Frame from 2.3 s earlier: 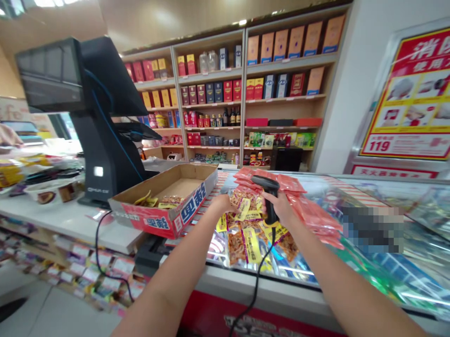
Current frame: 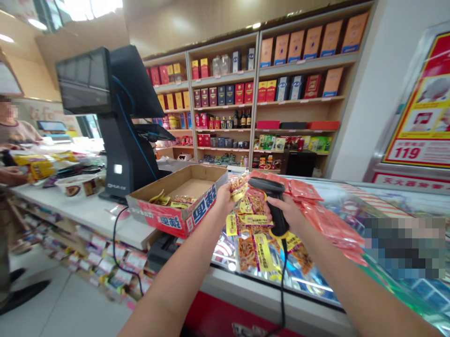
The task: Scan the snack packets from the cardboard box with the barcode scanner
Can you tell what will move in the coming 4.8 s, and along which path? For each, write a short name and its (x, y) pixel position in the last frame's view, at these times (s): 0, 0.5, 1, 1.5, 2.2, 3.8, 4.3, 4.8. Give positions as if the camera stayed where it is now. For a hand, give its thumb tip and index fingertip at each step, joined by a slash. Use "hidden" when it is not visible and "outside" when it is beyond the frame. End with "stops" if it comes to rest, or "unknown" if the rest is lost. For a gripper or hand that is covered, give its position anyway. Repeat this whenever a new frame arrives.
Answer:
black barcode scanner: (273, 199) (231, 187) (269, 193) (278, 202) (277, 204) (273, 209) (270, 206) (232, 187)
yellow snack packet: (256, 200) (256, 200) (256, 200) (259, 205) (250, 195) hidden (239, 186) (213, 193)
left hand: (235, 178)/(236, 182) (184, 168)/(185, 169) (250, 196)/(243, 190) (252, 211)/(246, 203) (244, 188)/(245, 188) unknown
right hand: (264, 199)/(267, 202) (221, 185)/(226, 188) (259, 190)/(264, 195) (269, 201)/(273, 210) (267, 203)/(270, 212) (264, 207)/(268, 214) (260, 204)/(264, 208) (221, 188)/(227, 190)

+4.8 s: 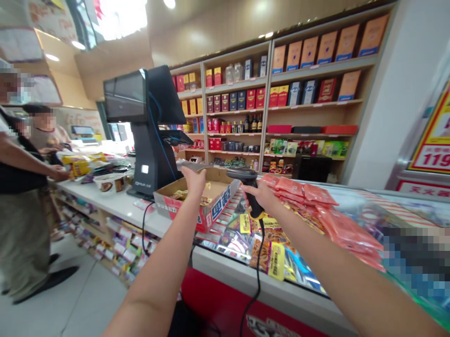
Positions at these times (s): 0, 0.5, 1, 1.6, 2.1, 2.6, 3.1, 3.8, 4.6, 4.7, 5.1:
black barcode scanner: (250, 187) (278, 194) (295, 204) (294, 209) (294, 210) (288, 205) (242, 189) (286, 204) (292, 209) stops
yellow snack packet: (230, 193) (203, 199) (203, 199) (203, 199) (203, 199) (203, 199) (203, 199) hidden hidden hidden hidden
yellow snack packet: (268, 223) (268, 223) (273, 223) (258, 193) (257, 190) (252, 183) (198, 176) (203, 197) hidden hidden hidden
yellow snack packet: hidden hidden hidden (248, 225) (248, 225) (248, 225) (248, 225) (248, 228) (250, 192) (253, 193) (252, 198)
right hand: (240, 188)/(245, 191) (268, 192)/(273, 198) (285, 201)/(290, 209) (284, 207)/(288, 213) (283, 208)/(288, 214) (278, 202)/(282, 209) (233, 189)/(238, 193) (275, 202)/(281, 208) (283, 207)/(286, 213) (283, 207)/(286, 214) (281, 207)/(283, 217)

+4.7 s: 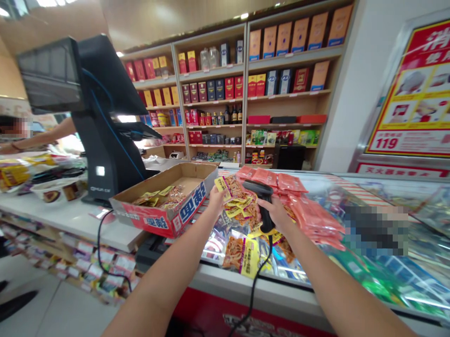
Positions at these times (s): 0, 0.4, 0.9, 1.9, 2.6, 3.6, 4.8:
black barcode scanner: (264, 201) (261, 203) (260, 204) (225, 186) (266, 200) (264, 209) (247, 194)
yellow snack packet: hidden hidden hidden hidden (238, 201) (223, 200) (193, 165)
left hand: (231, 188)/(225, 184) (230, 194)/(226, 188) (231, 194)/(227, 189) (176, 176)/(174, 170) (240, 199)/(229, 195) (233, 199)/(227, 204) (186, 170)/(188, 163)
right hand: (254, 200)/(258, 207) (252, 201)/(255, 211) (252, 202)/(255, 212) (214, 188)/(218, 189) (257, 197)/(262, 206) (256, 208)/(258, 213) (235, 193)/(240, 198)

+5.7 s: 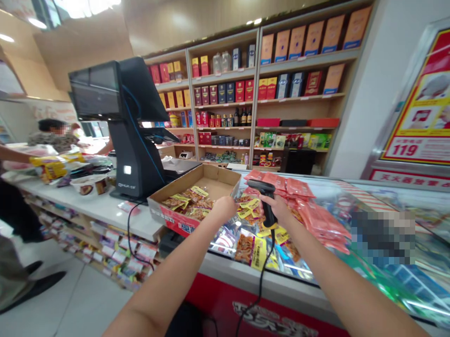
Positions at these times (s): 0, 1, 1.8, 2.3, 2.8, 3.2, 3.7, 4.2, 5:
black barcode scanner: (266, 198) (282, 206) (280, 207) (277, 212) (274, 215) (274, 209) (250, 192) (277, 197) (280, 204)
yellow snack packet: hidden (254, 201) (249, 190) (247, 193) (247, 193) (246, 197) hidden hidden hidden
left hand: (239, 204)/(233, 202) (258, 204)/(252, 199) (251, 195)/(245, 193) (250, 201)/(244, 202) (249, 200)/(244, 199) (251, 197)/(247, 195) (199, 180)/(197, 178) (252, 198)/(247, 199) (248, 198)/(247, 197)
right hand: (257, 197)/(262, 201) (274, 203)/(275, 209) (272, 204)/(273, 210) (270, 212)/(272, 218) (266, 217)/(271, 224) (267, 208)/(269, 211) (242, 193)/(244, 194) (268, 195)/(272, 201) (271, 203)/(272, 211)

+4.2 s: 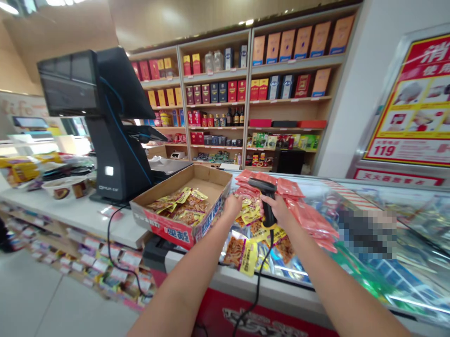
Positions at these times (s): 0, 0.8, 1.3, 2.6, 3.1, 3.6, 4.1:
black barcode scanner: (266, 198) (270, 204) (266, 207) (239, 200) (266, 199) (269, 207) (267, 210)
yellow snack packet: (243, 200) (244, 196) (241, 193) (191, 201) hidden hidden hidden
right hand: (258, 196)/(262, 201) (261, 203)/(262, 212) (258, 207)/(260, 213) (231, 200)/(232, 201) (257, 198)/(260, 203) (260, 206)/(262, 215) (259, 209)/(262, 218)

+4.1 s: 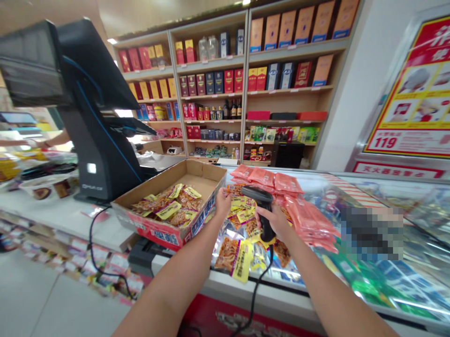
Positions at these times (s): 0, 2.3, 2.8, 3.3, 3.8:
black barcode scanner: (263, 209) (266, 194) (267, 202) (264, 207) (262, 210)
yellow snack packet: hidden (244, 204) (239, 198) (236, 193) (233, 191)
left hand: (232, 193)/(230, 191) (237, 217)/(236, 196) (236, 203)/(230, 199) (234, 194)/(232, 191) (233, 195)/(232, 192)
right hand: (255, 208)/(257, 217) (258, 193)/(260, 198) (258, 202)/(261, 210) (256, 205)/(258, 212) (253, 208)/(257, 212)

